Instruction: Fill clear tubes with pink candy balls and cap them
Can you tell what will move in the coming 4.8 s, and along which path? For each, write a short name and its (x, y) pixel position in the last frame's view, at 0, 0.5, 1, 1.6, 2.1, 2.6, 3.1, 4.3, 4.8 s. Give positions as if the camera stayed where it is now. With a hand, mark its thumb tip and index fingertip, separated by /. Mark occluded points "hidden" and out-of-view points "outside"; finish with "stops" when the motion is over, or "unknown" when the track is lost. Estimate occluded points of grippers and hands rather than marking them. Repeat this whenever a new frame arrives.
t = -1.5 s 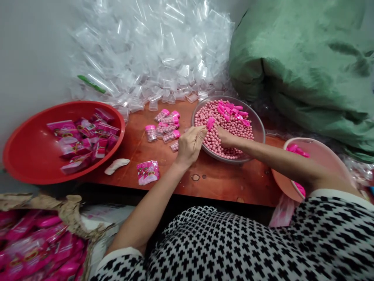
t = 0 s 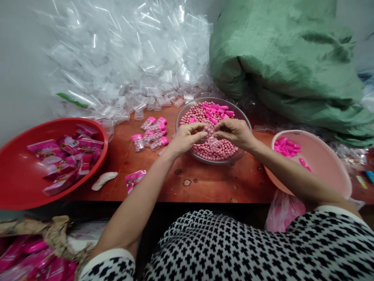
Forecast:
clear plastic tube: (208, 130) (176, 124) (173, 125) (192, 124) (194, 128) (197, 137) (202, 129) hidden (158, 142)
pink flip cap: hidden (192, 125) (192, 124) (200, 112) (198, 120) (199, 130) (204, 122) hidden (163, 134)
clear plastic tube: hidden hidden hidden hidden hidden hidden (213, 144) (215, 141) (216, 136)
left hand: (210, 134)/(208, 129) (179, 119)/(175, 116) (178, 122)/(175, 120) (196, 121)/(193, 119) (200, 130)/(200, 126) (201, 136)/(203, 143) (201, 127)/(203, 126) unknown
right hand: (212, 135)/(213, 134) (200, 126)/(197, 128) (194, 122)/(194, 123) (198, 125)/(202, 127) (204, 126)/(200, 126) (208, 134)/(201, 133) (205, 136)/(195, 115) (221, 145)/(219, 140) (217, 140)/(218, 135)

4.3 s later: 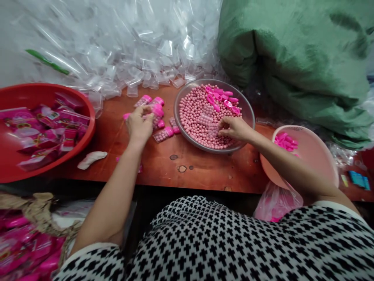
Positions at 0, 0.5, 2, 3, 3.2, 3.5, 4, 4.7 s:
clear plastic tube: (214, 130) (217, 124) (216, 116) (211, 111) (211, 112) (211, 116) (210, 113) (212, 118)
pink flip cap: hidden hidden hidden (221, 101) (218, 105) (218, 113) (216, 107) (218, 111)
right hand: (220, 134)/(219, 129) (218, 128)/(219, 123) (222, 119)/(219, 115) (223, 102)/(219, 97) (220, 109)/(216, 105) (219, 119)/(220, 118) (218, 115)/(216, 109) (218, 109)/(213, 116)

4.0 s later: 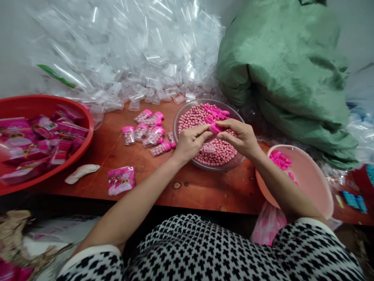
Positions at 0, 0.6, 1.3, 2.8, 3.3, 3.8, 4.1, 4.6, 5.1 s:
clear plastic tube: (209, 133) (211, 138) (158, 118) (148, 127) stops
pink flip cap: (214, 129) (216, 132) (159, 109) (153, 119) stops
clear plastic tube: hidden hidden (207, 142) (206, 126) (208, 131) (210, 132) (210, 139) (208, 138) (206, 129)
pink flip cap: hidden hidden hidden (215, 124) (215, 135) (218, 130) (217, 137) (214, 136) (213, 123)
left hand: (212, 132)/(216, 127) (212, 135)/(216, 130) (158, 113)/(156, 108) (212, 123)/(206, 123) (216, 129)/(209, 127) (213, 134)/(216, 129) (215, 139)/(218, 136) (212, 137)/(216, 135) (213, 128)/(213, 124)
right hand: (217, 136)/(215, 129) (217, 131)/(212, 136) (213, 152)/(213, 145) (210, 130)/(216, 124) (220, 129)/(220, 126) (215, 134)/(219, 131) (218, 141)/(221, 142) (214, 140)/(216, 137) (233, 126)/(223, 122)

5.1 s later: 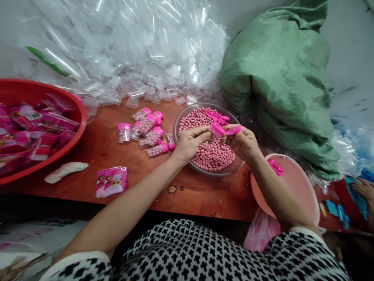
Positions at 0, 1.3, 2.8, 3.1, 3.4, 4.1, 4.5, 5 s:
clear plastic tube: (211, 135) (152, 121) (147, 126) stops
pink flip cap: (219, 130) (161, 118) (152, 119) stops
clear plastic tube: hidden (205, 138) (209, 136) (209, 136) (208, 141) (210, 146) (208, 137) (204, 131)
pink flip cap: hidden hidden (217, 114) (215, 129) (213, 135) (221, 148) (211, 128) (207, 123)
left hand: (217, 134)/(216, 130) (159, 115)/(158, 112) (213, 137)/(217, 137) (214, 141)/(218, 139) (212, 144)/(216, 144) (220, 148)/(217, 155) (213, 138)/(212, 136) (209, 129)/(208, 126)
right hand: (237, 134)/(225, 129) (207, 147)/(206, 140) (219, 120)/(216, 118) (221, 139)/(217, 135) (219, 144)/(217, 142) (219, 150)/(203, 139) (206, 148)/(209, 121) (204, 140)/(205, 113)

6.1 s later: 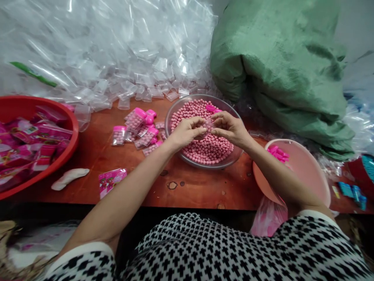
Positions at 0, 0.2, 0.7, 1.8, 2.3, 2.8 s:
clear plastic tube: (207, 126) (208, 127) (202, 122) (202, 122) (200, 127) (203, 129)
pink flip cap: (210, 108) (210, 108) (212, 108) (209, 119) (205, 123) (208, 123)
left hand: (211, 129)/(209, 127) (215, 132)/(211, 127) (211, 127)/(203, 123) (206, 127)/(209, 120) (204, 126)/(207, 121) (208, 127)/(208, 124)
right hand: (209, 133)/(211, 122) (211, 134)/(212, 131) (214, 111)/(214, 110) (212, 123)/(204, 114) (209, 127)/(200, 119) (217, 118)/(209, 123)

